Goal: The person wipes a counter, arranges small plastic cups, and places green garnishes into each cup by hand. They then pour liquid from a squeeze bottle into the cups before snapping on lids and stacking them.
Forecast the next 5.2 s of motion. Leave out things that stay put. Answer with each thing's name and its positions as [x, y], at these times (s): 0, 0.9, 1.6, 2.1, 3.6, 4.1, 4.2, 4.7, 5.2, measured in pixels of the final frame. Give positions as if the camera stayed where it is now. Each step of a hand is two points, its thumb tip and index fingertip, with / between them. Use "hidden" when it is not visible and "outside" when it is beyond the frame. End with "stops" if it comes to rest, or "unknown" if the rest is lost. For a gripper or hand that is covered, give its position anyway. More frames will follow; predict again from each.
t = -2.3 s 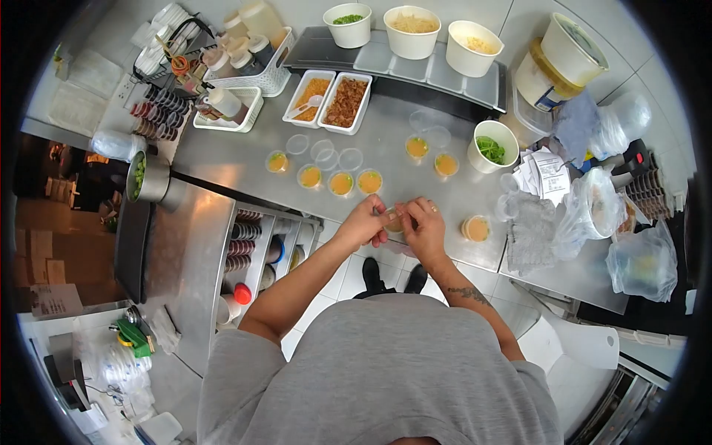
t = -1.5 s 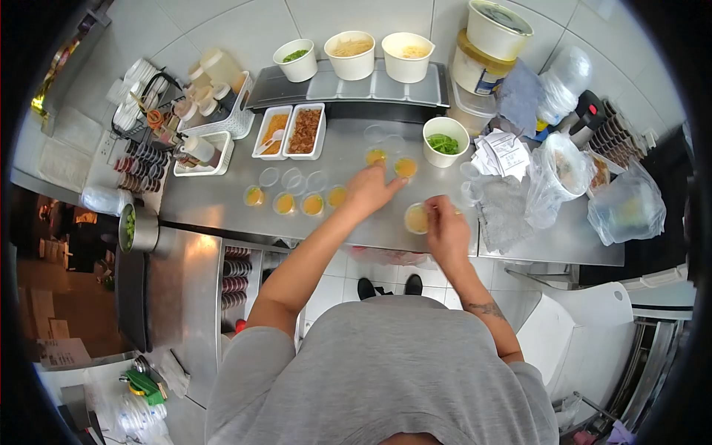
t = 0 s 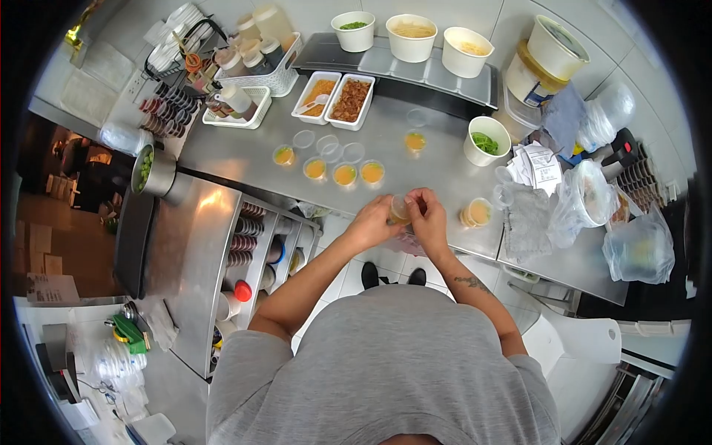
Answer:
small plastic sauce cup: [397, 214] [398, 214] [399, 215] [403, 214] [417, 191] [426, 179] stops
small plastic sauce cup: [372, 174] [372, 174] [372, 174] [372, 174] [374, 172] [383, 194] [384, 201] stops
clear plastic lid: [400, 206] [398, 212] [399, 212] [402, 210] [417, 189] [427, 176] stops
clear plastic lid: [354, 152] [354, 152] [354, 152] [354, 152] [354, 152] [381, 165] [385, 172] [395, 193] [381, 203]
left hand: [399, 230]/[393, 200] [401, 209]/[393, 204] [402, 210]/[396, 204] [402, 207]/[397, 204] [383, 176]/[358, 166] [389, 206]/[377, 184] [387, 214]/[378, 189] [381, 224]/[378, 193] [376, 199]/[370, 203]
right hand: [409, 200]/[410, 198] [406, 206]/[405, 203] [406, 205]/[409, 204] [411, 203]/[410, 199] [410, 204]/[424, 175] [396, 214]/[402, 193] [407, 200]/[404, 187] [391, 191]/[389, 189] [388, 195]/[387, 191]

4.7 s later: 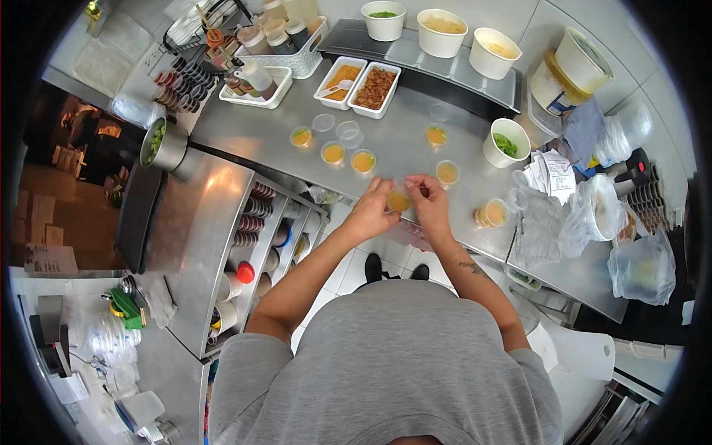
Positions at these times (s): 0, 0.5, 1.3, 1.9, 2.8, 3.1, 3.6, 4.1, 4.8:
small plastic sauce cup: [397, 200] [398, 197] [403, 195] [449, 170] stops
small plastic sauce cup: [363, 162] [363, 162] [363, 162] [373, 167] [382, 188] [381, 190] [380, 189] [429, 166] [449, 162]
small plastic sauce cup: [301, 138] [301, 138] [301, 138] [301, 138] [301, 138] [301, 138] [301, 138] [302, 138] [319, 158]
clear plastic lid: [413, 186] [398, 193] [403, 192] [450, 167] [448, 167] [448, 167] [448, 167] hidden hidden
clear plastic lid: [352, 138] [352, 138] [352, 138] [370, 140] [385, 181] [382, 186] [380, 186] [429, 164] [450, 161]
clear plastic lid: [323, 122] [323, 122] [323, 122] [323, 122] [323, 122] [323, 122] [323, 122] [323, 122] [343, 137]
left hand: [397, 215]/[396, 183] [394, 189]/[387, 193] [378, 183]/[356, 178] [385, 175]/[364, 161] [383, 200]/[379, 170] [380, 189]/[374, 182] [382, 187]/[377, 179] [307, 143]/[290, 123] [326, 168]/[312, 148]
right hand: [410, 183]/[407, 181] [406, 186]/[405, 182] [413, 183]/[413, 181] [463, 165]/[464, 164] [392, 174]/[391, 172] [390, 180]/[388, 176] [390, 181]/[391, 178] [439, 154]/[440, 155] [455, 155]/[460, 152]

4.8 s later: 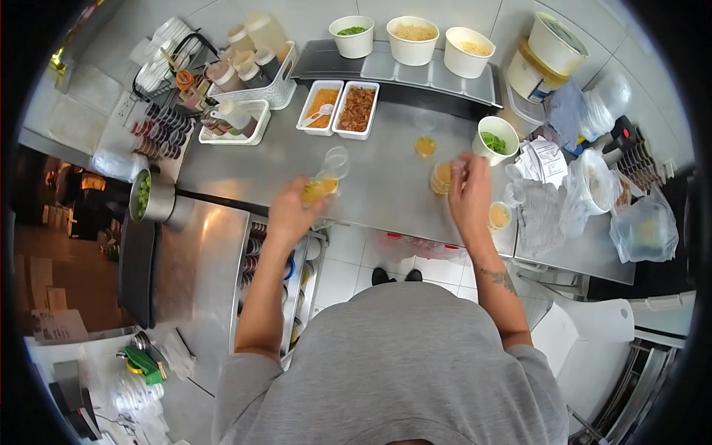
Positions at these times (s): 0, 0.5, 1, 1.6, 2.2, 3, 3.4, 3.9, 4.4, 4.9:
small plastic sauce cup: [314, 191] [372, 208] [372, 206] [372, 206] [443, 170] [451, 168] stops
small plastic sauce cup: [328, 184] [328, 184] [328, 184] [328, 184] [331, 184] [370, 205] [372, 207] [373, 207] [373, 204] [460, 214]
clear plastic lid: [335, 166] [394, 187] [372, 203] [371, 202] [443, 168] [451, 167] stops
clear plastic lid: [337, 156] [337, 156] [337, 156] [337, 156] [342, 158] [393, 185] [372, 205] [373, 204] [373, 201] [460, 212]
left hand: [324, 200]/[305, 182] [381, 220]/[366, 194] [376, 212]/[368, 201] [374, 204]/[368, 198] [344, 194]/[324, 174] [376, 220]/[371, 189] [378, 223]/[369, 190] [374, 200]/[367, 198] [376, 209]/[370, 196] [429, 156]/[406, 133]
right hand: [450, 166]/[454, 162] [403, 181]/[394, 180] [381, 196]/[380, 193] [379, 201]/[379, 196] [456, 160]/[455, 161] [419, 182]/[400, 186] [383, 197]/[385, 194] [381, 196]/[383, 194] [379, 200]/[383, 197] [478, 207]/[479, 206]

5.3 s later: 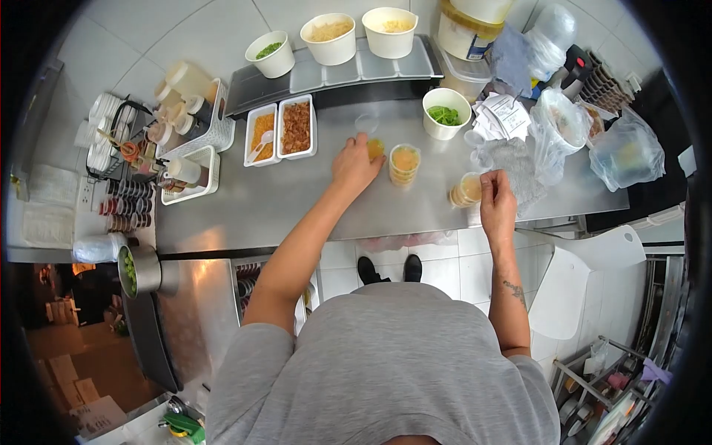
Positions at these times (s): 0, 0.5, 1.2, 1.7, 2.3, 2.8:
small plastic sauce cup: [375, 149] [348, 210] [347, 219] [345, 217] [398, 213] [475, 185]
clear plastic lid: [366, 123] [360, 181] [346, 216] [344, 214] [398, 210] [475, 181]
left hand: [381, 158]/[363, 141] [350, 224]/[343, 195] [349, 233]/[340, 211] [346, 217]/[340, 212] [393, 210]/[389, 206] [475, 182]/[465, 172]
right hand: [485, 177]/[485, 180] [394, 197]/[383, 200] [353, 207]/[351, 204] [352, 210]/[349, 204] [429, 239]/[433, 233] [454, 211]/[467, 180]

